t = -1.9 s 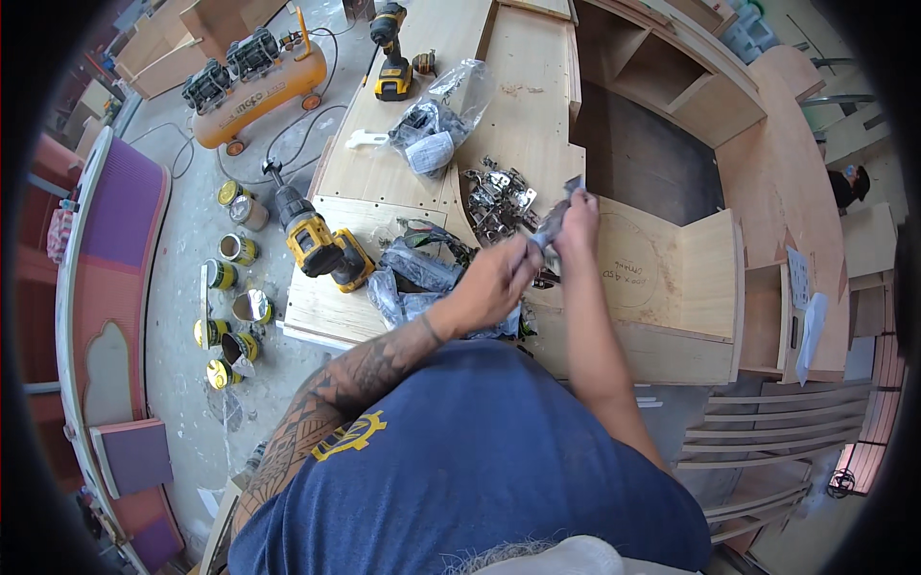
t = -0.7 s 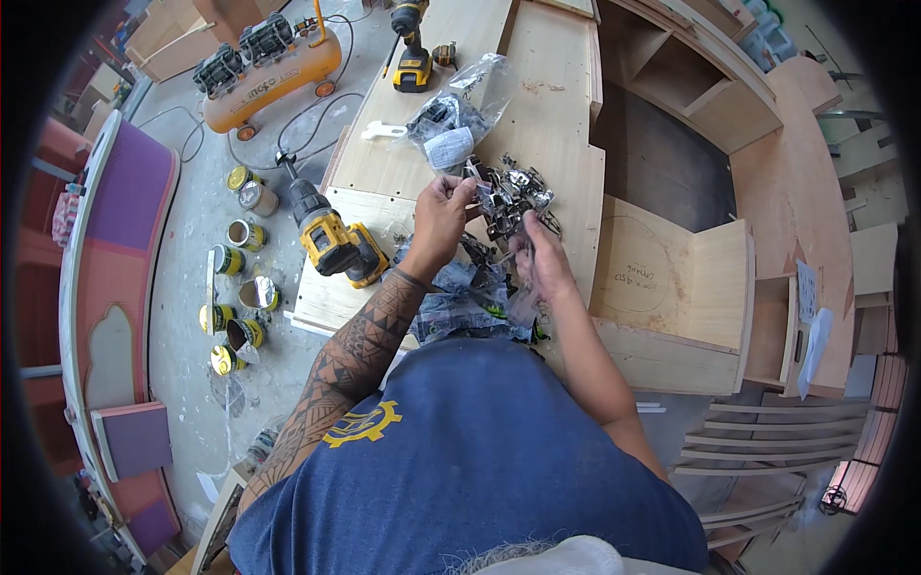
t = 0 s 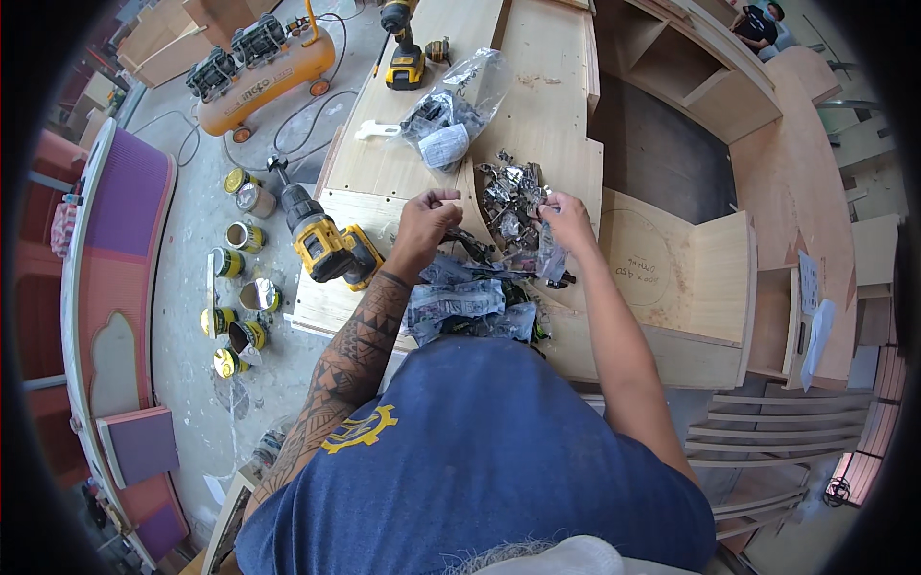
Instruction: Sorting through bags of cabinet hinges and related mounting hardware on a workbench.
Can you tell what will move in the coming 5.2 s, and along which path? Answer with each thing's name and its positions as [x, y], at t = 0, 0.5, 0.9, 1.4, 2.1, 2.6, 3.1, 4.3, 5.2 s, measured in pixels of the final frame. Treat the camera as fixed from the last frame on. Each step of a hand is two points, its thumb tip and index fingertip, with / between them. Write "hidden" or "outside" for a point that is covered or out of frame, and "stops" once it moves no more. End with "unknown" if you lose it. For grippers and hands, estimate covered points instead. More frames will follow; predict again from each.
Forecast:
clear bluish hinge packet: [548, 247] [549, 225] [521, 156] [431, 282] [431, 282] hidden hidden hidden hidden
black and green hinge packet: hidden hidden hidden hidden hidden hidden [437, 98] [520, 276] [516, 248]
left hand: [462, 207]/[460, 193] [512, 223]/[506, 213] [471, 195]/[465, 201] [427, 213]/[423, 207] [404, 181]/[390, 171] [436, 220]/[428, 201] [444, 246]/[442, 224] [523, 234]/[521, 226] [505, 229]/[498, 218]
right hand: [542, 202]/[544, 200] [548, 180]/[556, 178] [507, 101]/[510, 102] [440, 225]/[440, 211] [449, 121]/[442, 115] [433, 127]/[432, 106] [438, 87]/[439, 80] [525, 240]/[522, 229] [524, 216]/[531, 218]

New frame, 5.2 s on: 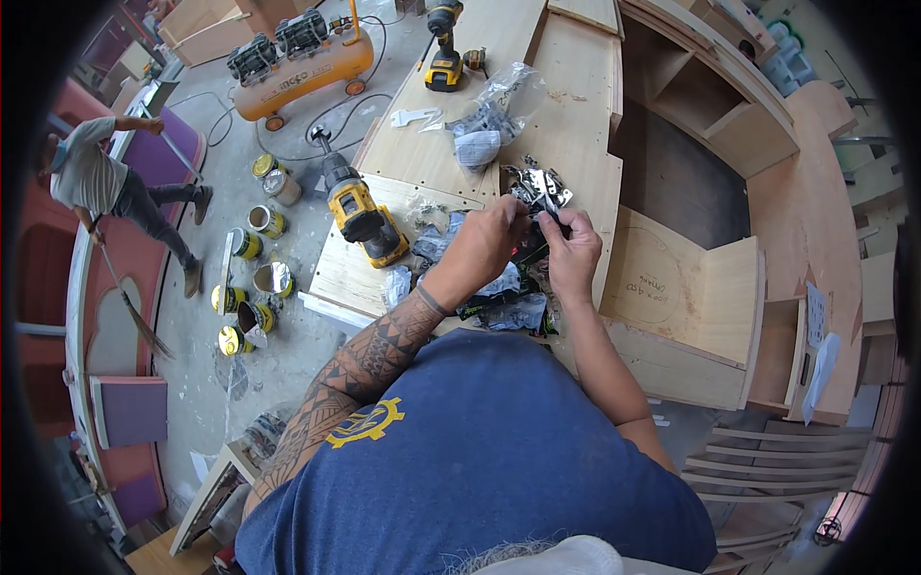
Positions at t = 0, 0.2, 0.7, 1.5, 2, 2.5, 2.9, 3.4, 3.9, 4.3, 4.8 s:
black and green hinge packet: [532, 240] [533, 241] [532, 236] [536, 250] [518, 282] [505, 299] [540, 257] [536, 256] [526, 255] [522, 247] [536, 248]
left hand: [524, 220]/[518, 209] [525, 224]/[520, 215] [522, 220]/[514, 207] [539, 219]/[538, 222] [516, 233]/[512, 230] [483, 246]/[481, 248] [510, 229]/[507, 225] [537, 229]/[526, 233] [521, 213]/[514, 218] [513, 210]/[504, 205] [513, 202]/[506, 202]
right hand: [542, 212]/[548, 215] [541, 216]/[550, 219] [539, 219]/[547, 215] [567, 205]/[559, 201] [550, 240]/[547, 237] [514, 317]/[498, 294] [586, 219]/[551, 210] [573, 215]/[550, 210] [539, 221]/[540, 216] [530, 218]/[531, 222] [558, 227]/[534, 224]

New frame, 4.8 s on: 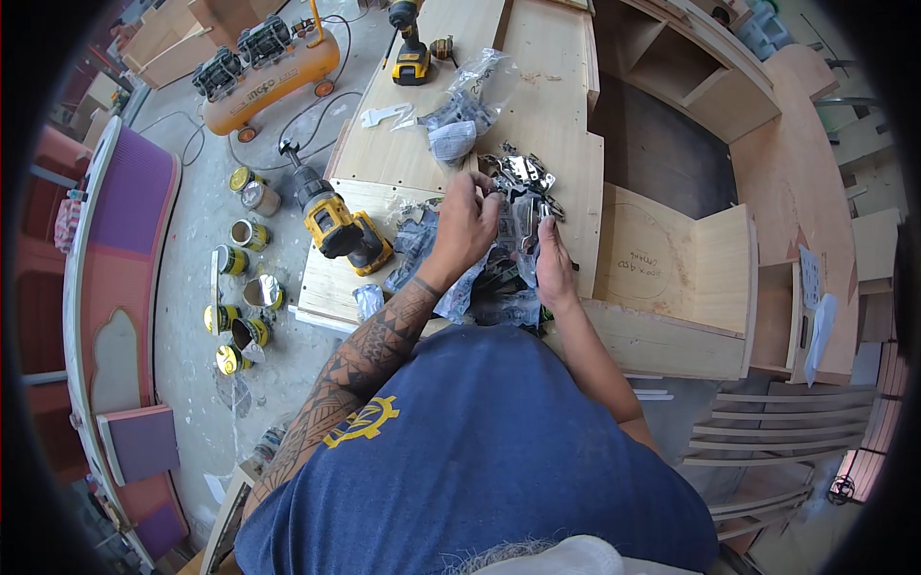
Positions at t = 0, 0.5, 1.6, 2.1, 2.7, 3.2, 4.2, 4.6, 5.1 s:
black and green hinge packet: [525, 239] [533, 241] [572, 228] [604, 234] [586, 247] [491, 272] hidden hidden hidden
clear bluish hinge packet: hidden hidden hidden hidden hidden hidden hidden [484, 73] [511, 196]
metal cabinet hinge: hidden [524, 229] [481, 172] [517, 186] hidden hidden hidden hidden hidden
left hand: [498, 194]/[490, 194] [530, 237]/[520, 219] [487, 176]/[481, 152] [524, 194]/[513, 177] [493, 239]/[491, 239] [413, 181]/[405, 183] [452, 266]/[447, 255] [373, 333]/[358, 323] [481, 189]/[470, 172]
right hand: [546, 215]/[520, 214] [555, 209]/[531, 202] [590, 220]/[569, 236] [604, 235]/[596, 230] [584, 253]/[583, 239] [486, 267]/[489, 236] [467, 116]/[458, 111] [477, 80]/[484, 77] [520, 182]/[529, 157]

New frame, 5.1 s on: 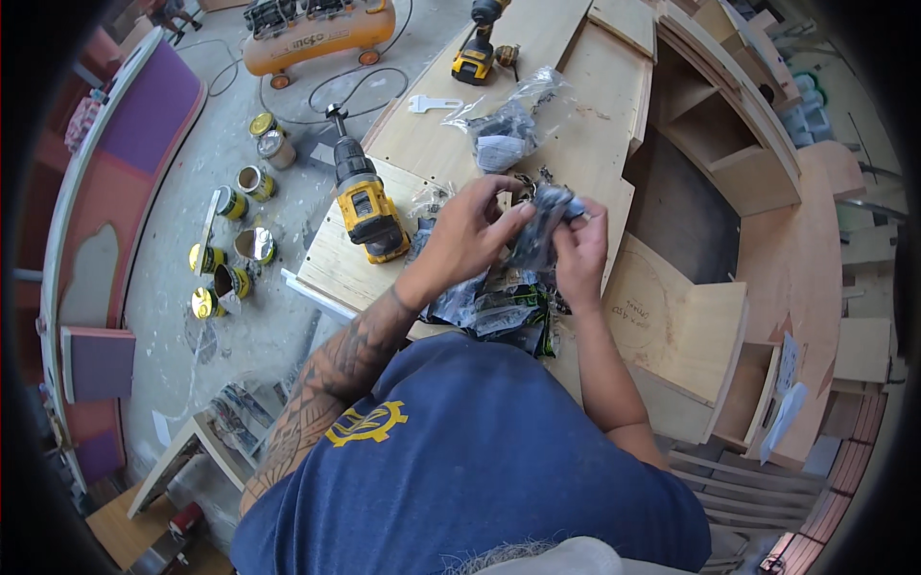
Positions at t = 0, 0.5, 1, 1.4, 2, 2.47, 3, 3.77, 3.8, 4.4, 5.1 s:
clear bluish hinge packet: [544, 226] [532, 287] [537, 274] [541, 278] [550, 284] [572, 295] [556, 268] [553, 273] [555, 293] [569, 272] [548, 273]
left hand: [522, 213]/[514, 193] [541, 246]/[539, 241] [522, 259]/[539, 213] [531, 265]/[527, 257] [544, 249]/[538, 240] [544, 221]/[543, 224] [558, 232]/[549, 247] [541, 226]/[532, 234] [527, 221]/[521, 229] [503, 242]/[494, 244] [542, 258]/[538, 243]
right hand: [557, 214]/[571, 193] [555, 257]/[552, 260] [556, 253]/[552, 253] [555, 256]/[562, 254] [566, 273]/[571, 269] [606, 268]/[600, 269] [576, 259]/[559, 255] [588, 261]/[560, 262] [581, 270]/[551, 270] [590, 251]/[567, 239] [563, 249]/[552, 257]

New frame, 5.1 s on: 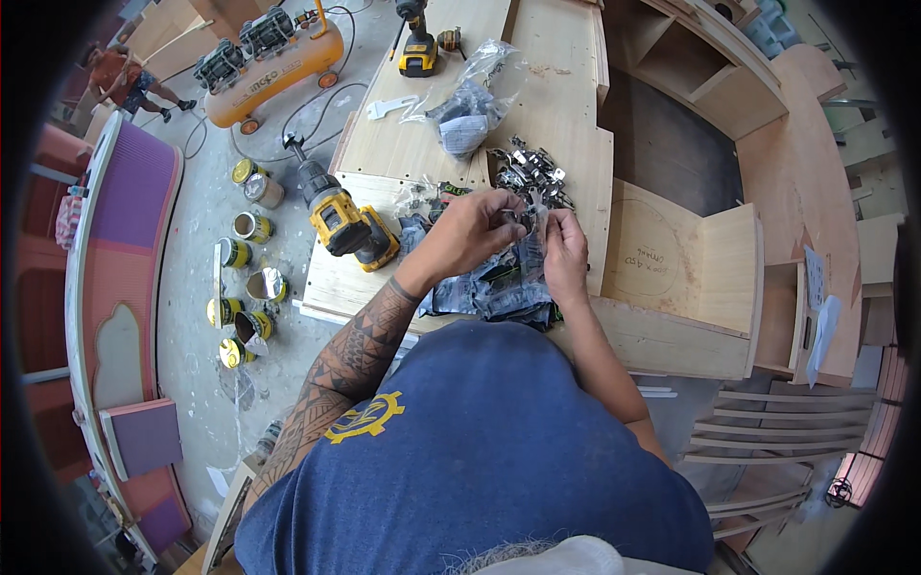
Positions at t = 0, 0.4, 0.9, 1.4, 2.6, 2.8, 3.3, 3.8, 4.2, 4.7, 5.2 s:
large clear plastic bag: [473, 103] [473, 103] [473, 103] [473, 103] [473, 103] [473, 103] [465, 98] [477, 105] [497, 113] stops
clear bluish hinge packet: [535, 237] [538, 221] [535, 228] [549, 244] [486, 270] [467, 270] hidden hidden hidden hidden hidden
clear bluish hinge packet: hidden hidden hidden hidden hidden hidden hidden hidden [502, 97] [518, 108] [508, 117]
metal cabinet hinge: [520, 218] [495, 205] [463, 169] [494, 166] hidden hidden hidden hidden hidden hidden hidden
left hand: [523, 224]/[516, 211] [487, 196]/[485, 200] [445, 161]/[453, 165] [483, 158]/[489, 164] [451, 169]/[457, 183] [424, 178]/[420, 178] [477, 252]/[477, 237] [462, 260]/[461, 246] [467, 264]/[468, 250] [486, 255]/[489, 241] [481, 234]/[473, 212]
right hand: [547, 210]/[538, 221] [562, 202]/[553, 209] [560, 197]/[537, 197] [571, 212]/[562, 192] [498, 241]/[507, 224] [481, 253]/[489, 239] [441, 103]/[439, 97] [458, 108]/[451, 100] [489, 100]/[498, 92] [503, 100]/[520, 90] [502, 115]/[510, 93]

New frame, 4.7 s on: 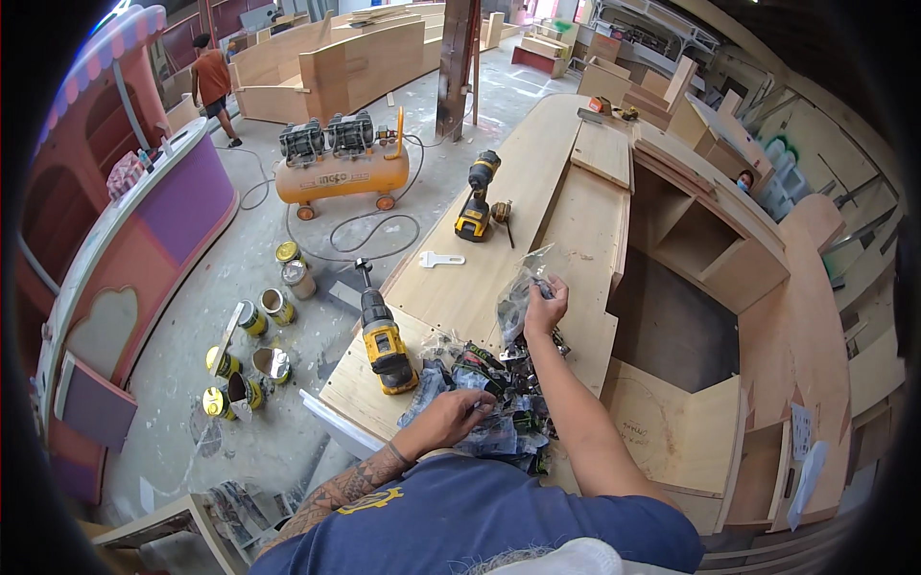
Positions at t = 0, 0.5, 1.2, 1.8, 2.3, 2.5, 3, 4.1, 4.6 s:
clear bluish hinge packet: [543, 289] [533, 297] [522, 392] [533, 392] [539, 402] [546, 409] [557, 407] [563, 407] [583, 400]
left hand: [489, 407]/[495, 397] [489, 390]/[487, 371] [515, 365]/[508, 352] [530, 376]/[525, 369] [540, 381]/[526, 380] [551, 382]/[540, 377] [565, 375]/[556, 370] [580, 371]/[570, 368] [579, 337]/[575, 343]
right hand: [532, 280]/[548, 273] [529, 294]/[539, 277] [537, 367]/[532, 366] [546, 369]/[546, 369] [548, 381]/[553, 377] [560, 385]/[564, 385] [581, 381]/[584, 383] [589, 365]/[591, 379] [626, 369]/[617, 380]

